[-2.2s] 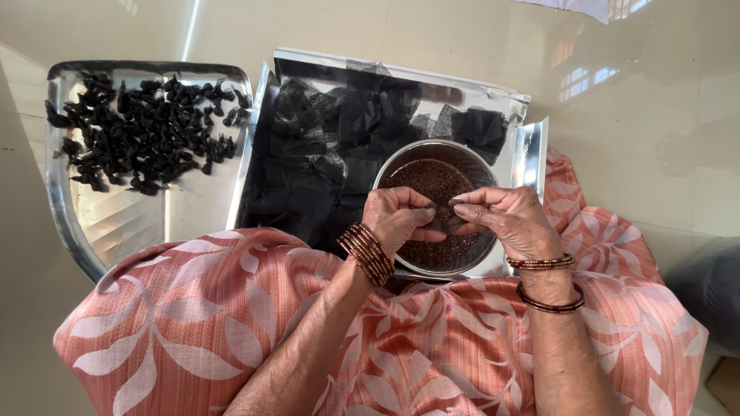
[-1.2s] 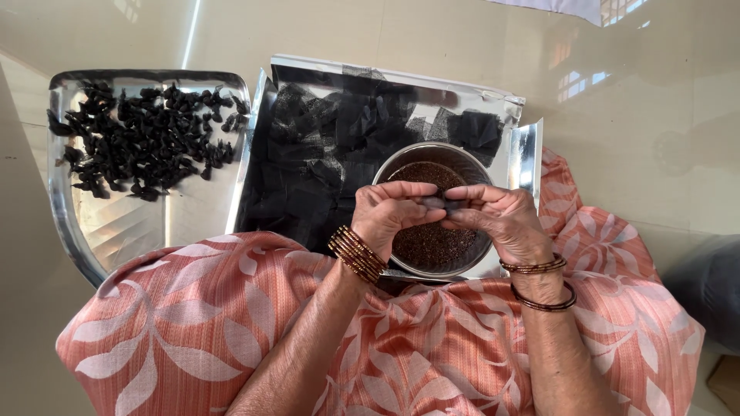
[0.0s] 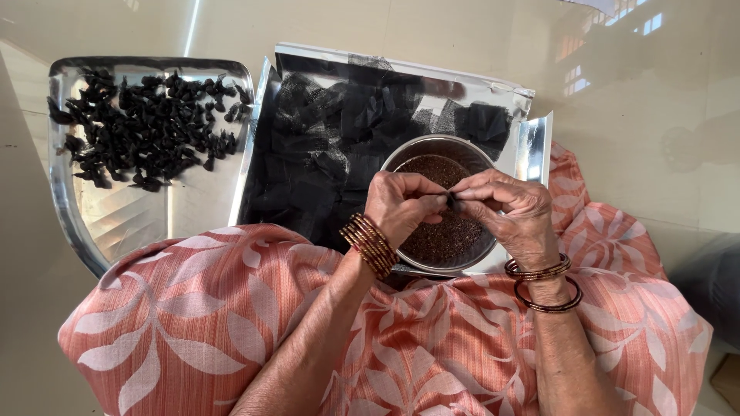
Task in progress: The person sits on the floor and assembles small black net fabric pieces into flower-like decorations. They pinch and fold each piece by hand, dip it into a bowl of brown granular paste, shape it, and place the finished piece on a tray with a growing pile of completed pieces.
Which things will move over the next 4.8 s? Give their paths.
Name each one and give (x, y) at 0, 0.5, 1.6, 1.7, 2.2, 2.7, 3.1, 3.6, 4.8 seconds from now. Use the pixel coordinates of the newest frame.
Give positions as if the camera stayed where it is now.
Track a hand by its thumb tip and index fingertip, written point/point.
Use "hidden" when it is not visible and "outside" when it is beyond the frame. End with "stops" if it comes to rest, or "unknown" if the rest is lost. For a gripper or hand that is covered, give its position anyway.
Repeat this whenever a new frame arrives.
small black net fabric piece: (451, 202) (444, 201) (449, 201) (447, 198) (451, 203) (451, 206) (459, 213) (461, 218) hidden
left hand: (443, 198)/(445, 194) (439, 194)/(430, 184) (442, 198)/(445, 196) (440, 197)/(445, 195) (447, 204)/(451, 198) (446, 195)/(447, 198) (455, 204)/(452, 204) (458, 205)/(460, 205) (454, 229)/(457, 229)
right hand: (460, 206)/(458, 196) (450, 204)/(446, 195) (455, 204)/(451, 191) (451, 202)/(452, 190) (451, 205)/(452, 197) (457, 208)/(453, 200) (466, 216)/(462, 206) (466, 222)/(459, 217) (476, 219)/(475, 222)

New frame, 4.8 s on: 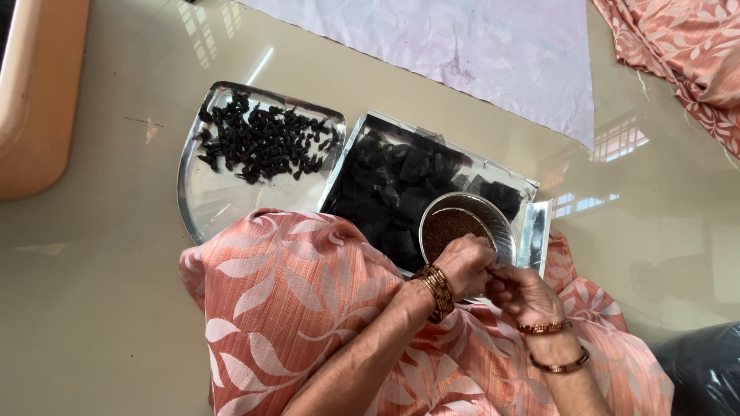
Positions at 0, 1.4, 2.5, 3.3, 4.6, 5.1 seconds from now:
left hand: (483, 272)/(486, 272) (479, 287)/(481, 277) (479, 288)/(486, 276) (477, 309)/(482, 304) (476, 313)/(496, 293) (472, 312)/(480, 307)
right hand: (499, 270)/(498, 273) (501, 297)/(495, 290) (496, 283)/(488, 295) (479, 299)/(469, 299) (489, 302)/(484, 309) (496, 340)/(490, 300)

